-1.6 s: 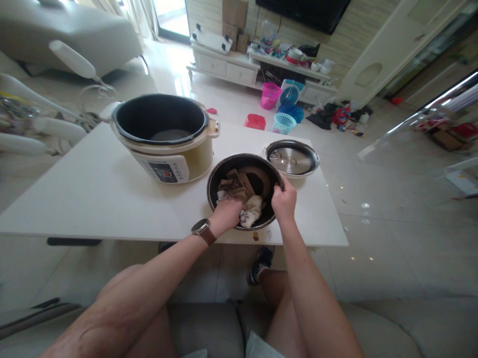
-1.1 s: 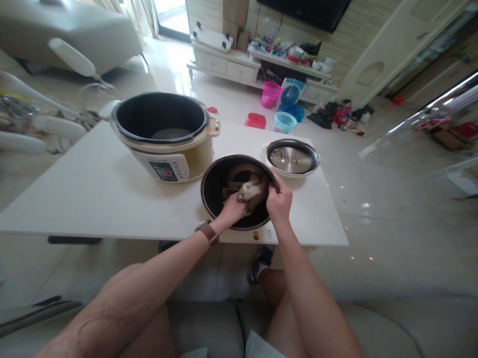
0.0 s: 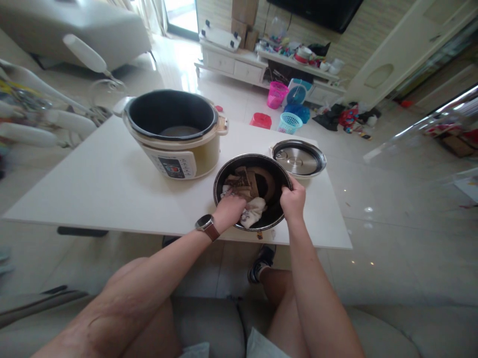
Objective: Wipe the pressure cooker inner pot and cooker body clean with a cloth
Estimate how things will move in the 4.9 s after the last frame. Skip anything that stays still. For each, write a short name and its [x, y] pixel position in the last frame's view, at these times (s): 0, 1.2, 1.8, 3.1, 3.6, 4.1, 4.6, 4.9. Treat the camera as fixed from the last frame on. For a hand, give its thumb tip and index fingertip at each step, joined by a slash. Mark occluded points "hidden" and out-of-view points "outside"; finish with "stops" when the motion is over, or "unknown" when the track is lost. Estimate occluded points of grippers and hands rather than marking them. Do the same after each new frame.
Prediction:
black inner pot: [253, 192] [245, 188] [242, 195] [240, 196] [239, 200] [237, 197] [245, 199] [245, 201]
brown and white cloth: [245, 197] [240, 192] [238, 194] [237, 198] [235, 199] [234, 199] [239, 202] [238, 203]
left hand: [240, 208]/[246, 211] [237, 207]/[242, 209] [235, 212]/[239, 212] [235, 218]/[237, 217] [233, 214]/[235, 214] [228, 216]/[238, 217] [234, 214]/[237, 214] [235, 216]/[236, 217]
right hand: [283, 186]/[278, 170] [276, 192]/[277, 179] [269, 198]/[270, 176] [270, 198]/[265, 182] [270, 211]/[268, 191] [268, 203]/[269, 185] [275, 205]/[283, 179] [274, 207]/[273, 182]

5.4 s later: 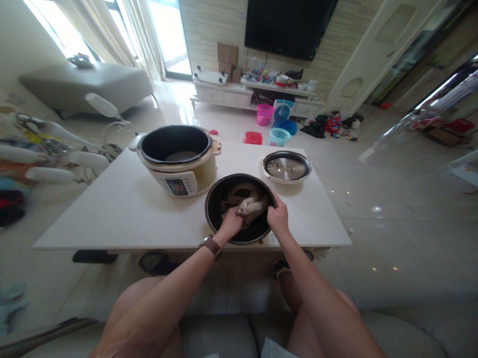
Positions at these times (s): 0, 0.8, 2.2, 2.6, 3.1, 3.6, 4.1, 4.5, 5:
brown and white cloth: [247, 209] [240, 214] [236, 213] [242, 213] [241, 214] [239, 216] [239, 216] [248, 212] [242, 216]
left hand: [244, 215]/[251, 208] [241, 225]/[242, 227] [238, 222]/[238, 225] [245, 223]/[252, 221] unknown
right hand: [268, 208]/[263, 189] [274, 200]/[271, 189] [270, 203]/[270, 192] [269, 206]/[263, 186] [270, 207]/[264, 195] [268, 207]/[262, 197] [268, 207]/[262, 197] [268, 207]/[261, 193] [273, 198]/[273, 195]

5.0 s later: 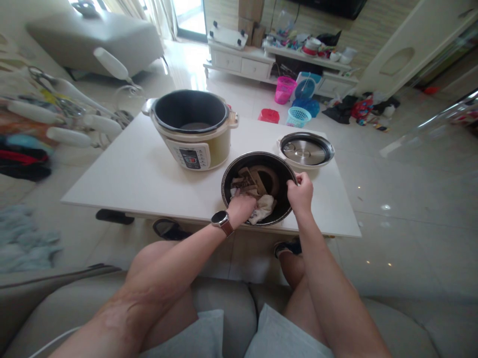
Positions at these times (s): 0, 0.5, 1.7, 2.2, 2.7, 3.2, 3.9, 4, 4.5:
left hand: [253, 205]/[254, 208] [252, 200]/[261, 199] [256, 206]/[265, 205] [248, 205]/[249, 207] [252, 204]/[252, 206] [260, 208]/[271, 205] stops
right hand: [289, 181]/[289, 177] [289, 186]/[281, 173] [281, 186]/[276, 171] [282, 188]/[278, 176] [292, 188]/[288, 173] [288, 189]/[283, 171] stops

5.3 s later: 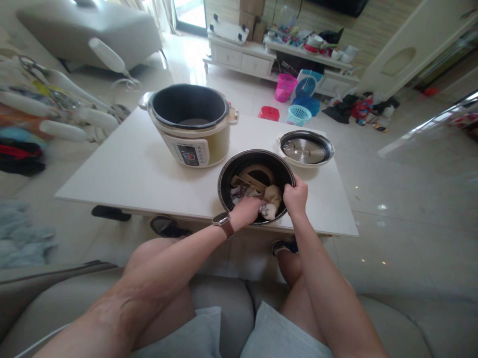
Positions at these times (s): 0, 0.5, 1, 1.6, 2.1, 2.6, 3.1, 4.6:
brown and white cloth: [258, 196] [248, 192] [254, 193] stops
left hand: [257, 208]/[269, 207] [248, 204]/[253, 204] [252, 206]/[263, 210] stops

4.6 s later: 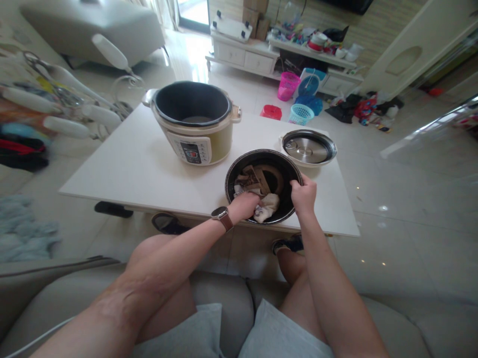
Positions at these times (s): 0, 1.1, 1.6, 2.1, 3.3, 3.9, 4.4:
brown and white cloth: [257, 194] [251, 185] [254, 186] [253, 187] [253, 187] [253, 187] [262, 191]
left hand: [252, 207]/[262, 207] [250, 196]/[252, 199] [254, 198]/[256, 202] [250, 201]/[255, 202] [252, 203]/[258, 202] [252, 203]/[258, 203] [263, 202]/[278, 197]
right hand: [293, 181]/[286, 178] [289, 181]/[285, 169] [294, 179]/[297, 159] [293, 182]/[289, 165] [289, 181]/[288, 168] stops

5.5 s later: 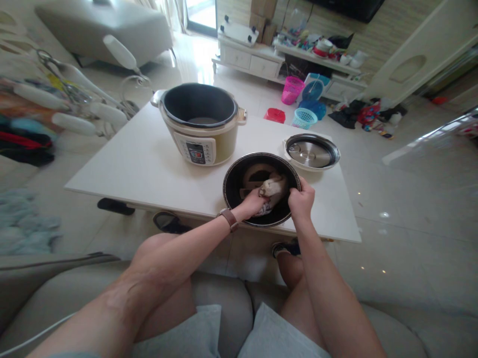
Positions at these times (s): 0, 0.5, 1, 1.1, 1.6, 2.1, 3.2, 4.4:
brown and white cloth: [269, 191] [257, 197] [260, 198] [260, 196] [262, 184] [251, 192] [254, 195] [255, 190]
left hand: [268, 198]/[276, 189] [253, 206]/[259, 209] [255, 208]/[262, 211] [256, 204]/[264, 206] [257, 194]/[272, 182] [250, 201]/[253, 203] [255, 206]/[253, 209] [254, 203]/[256, 205]
right hand: [292, 190]/[287, 175] [294, 188]/[292, 181] [298, 188]/[291, 172] [298, 188]/[290, 172] [291, 189]/[284, 173] [291, 190]/[285, 173] [294, 186]/[299, 179] [294, 187]/[296, 168]

